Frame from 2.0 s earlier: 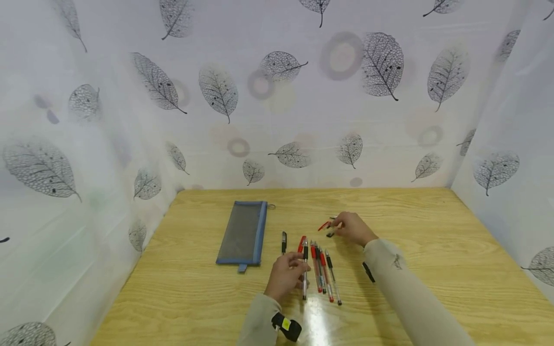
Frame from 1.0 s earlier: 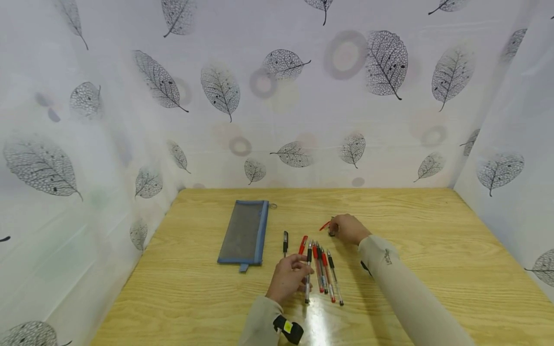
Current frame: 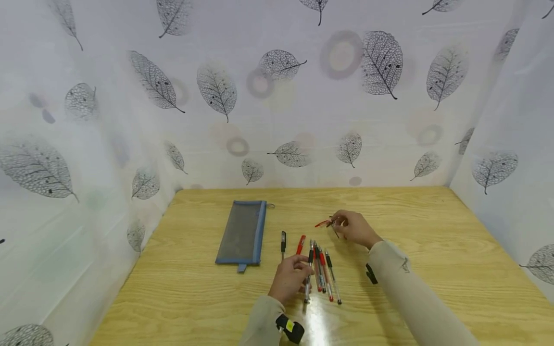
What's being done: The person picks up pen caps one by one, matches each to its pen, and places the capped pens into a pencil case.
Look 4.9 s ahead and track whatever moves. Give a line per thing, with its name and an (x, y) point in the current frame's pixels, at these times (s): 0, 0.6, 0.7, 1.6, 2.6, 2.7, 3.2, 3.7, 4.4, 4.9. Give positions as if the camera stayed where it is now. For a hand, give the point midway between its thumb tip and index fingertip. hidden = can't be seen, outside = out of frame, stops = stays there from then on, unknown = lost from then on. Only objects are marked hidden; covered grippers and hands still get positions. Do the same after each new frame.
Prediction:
clear pen cap with black clip: (334, 229) (336, 230) (335, 230) (322, 234) (318, 244) (318, 245) (315, 251) (311, 250) (307, 249) (303, 250)
right hand: (332, 225) (336, 226) (336, 226) (324, 231) (317, 240) (316, 241) (315, 245) (311, 243) (305, 240) (303, 242)

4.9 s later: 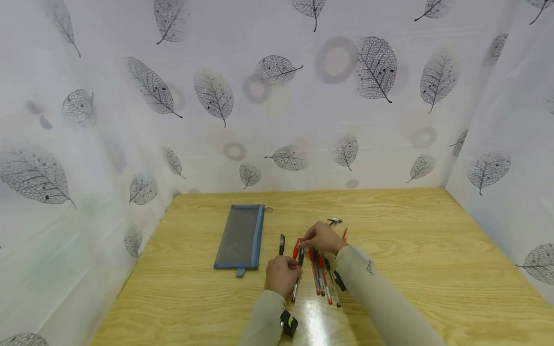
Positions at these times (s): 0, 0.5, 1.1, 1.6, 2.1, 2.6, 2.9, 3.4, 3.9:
black gel pen: (298, 274) (293, 270) (301, 260) stops
left hand: (301, 269) (296, 267) (309, 265) (316, 269) (315, 269) (318, 275) (319, 269) (314, 263) (311, 260)
right hand: (301, 246) (298, 246) (309, 234) (332, 227) (345, 222) (347, 222) (348, 224) (348, 228) (348, 233)

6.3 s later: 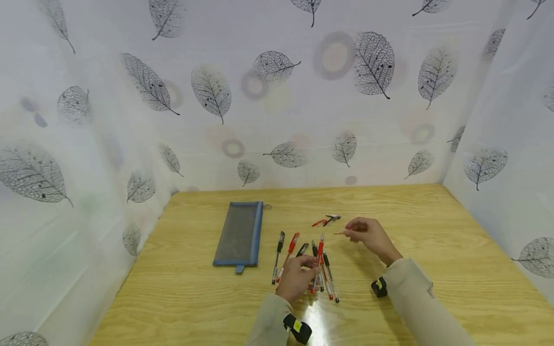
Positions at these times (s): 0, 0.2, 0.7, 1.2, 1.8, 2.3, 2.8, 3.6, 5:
red gel pen: (318, 263) (319, 265) (319, 265) (320, 266) (320, 266) (321, 266) (319, 271) (315, 269) (304, 267)
clear pen cap with red clip: (341, 233) (339, 232) (337, 231) (333, 234) (330, 237) (328, 242) (327, 248) (325, 249) (311, 248)
left hand: (321, 266) (322, 267) (323, 268) (323, 268) (323, 267) (323, 267) (325, 271) (321, 264) (308, 268)
right hand: (345, 230) (345, 228) (340, 224) (333, 224) (327, 229) (325, 233) (325, 238) (326, 238) (310, 238)

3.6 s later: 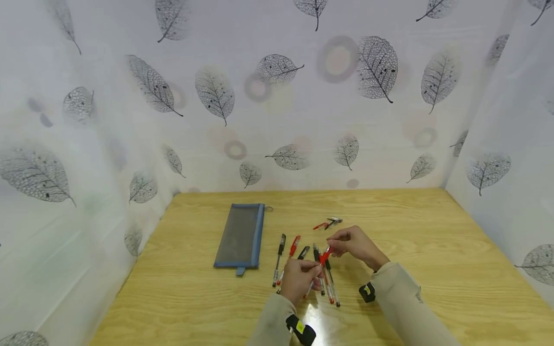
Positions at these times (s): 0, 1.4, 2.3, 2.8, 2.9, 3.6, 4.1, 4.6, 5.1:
red gel pen: (316, 272) (305, 269) (305, 267) (305, 266) (305, 267) (314, 257) stops
clear pen cap with red clip: (326, 253) (312, 251) (310, 250) (311, 250) (311, 250) (317, 249) stops
left hand: (322, 267) (309, 271) (305, 268) (306, 264) (306, 263) (318, 270) (319, 278) (319, 282) (319, 272)
right hand: (328, 242) (312, 241) (309, 245) (311, 243) (312, 243) (337, 229) (344, 226) stops

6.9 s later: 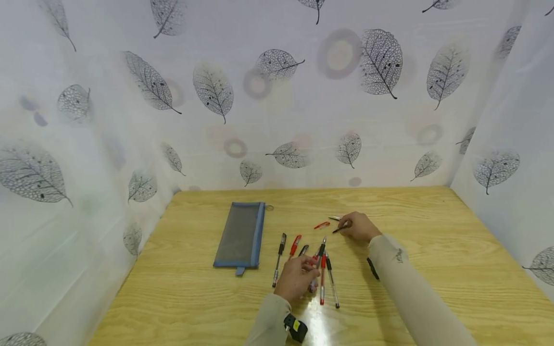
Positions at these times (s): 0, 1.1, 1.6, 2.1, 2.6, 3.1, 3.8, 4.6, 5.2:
clear pen cap with black clip: (339, 229) (341, 234) (338, 236) (335, 237) (334, 238) (333, 240) (329, 245) stops
right hand: (339, 231) (345, 234) (343, 230) (340, 228) (336, 227) (335, 229) (331, 233) stops

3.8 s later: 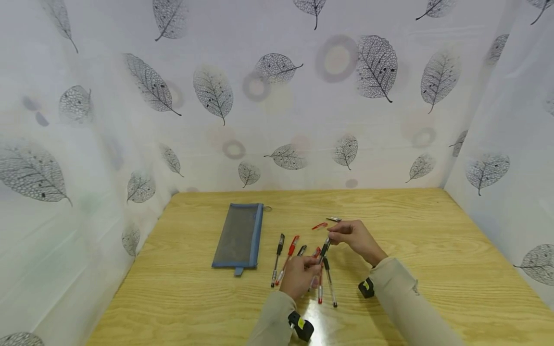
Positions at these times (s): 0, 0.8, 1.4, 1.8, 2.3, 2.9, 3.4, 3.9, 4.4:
black gel pen: (318, 266) (317, 266) (315, 264) (313, 265) (308, 264) (303, 263) (304, 260) stops
clear pen cap with black clip: (326, 245) (326, 246) (323, 244) (319, 248) (314, 248) stops
left hand: (322, 265) (322, 267) (319, 266) (315, 269) (310, 269) (304, 265) (308, 263) (319, 268) (322, 279)
right hand: (328, 233) (328, 236) (325, 234) (321, 237) (314, 238) (311, 239) (313, 236) (330, 224) (341, 219)

